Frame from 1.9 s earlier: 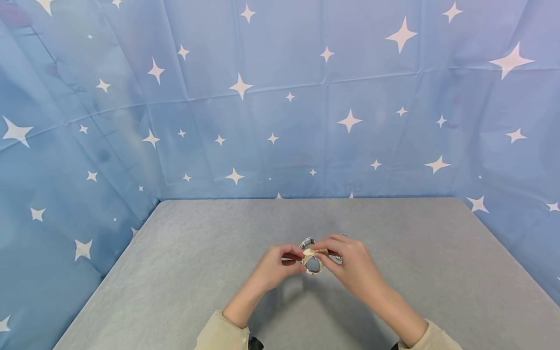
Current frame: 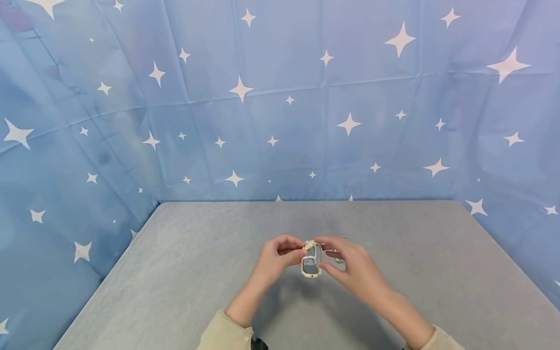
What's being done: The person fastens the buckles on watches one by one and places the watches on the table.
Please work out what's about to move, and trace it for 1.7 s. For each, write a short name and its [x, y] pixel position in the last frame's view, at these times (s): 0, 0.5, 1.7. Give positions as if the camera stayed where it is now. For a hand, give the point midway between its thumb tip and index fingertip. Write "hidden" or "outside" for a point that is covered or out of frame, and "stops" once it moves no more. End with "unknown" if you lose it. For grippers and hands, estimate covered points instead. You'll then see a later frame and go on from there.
cream-colored wristwatch: [311, 261] [310, 255] [295, 233]
left hand: [312, 250] [309, 245] [294, 234]
right hand: [323, 254] [323, 256] [307, 233]

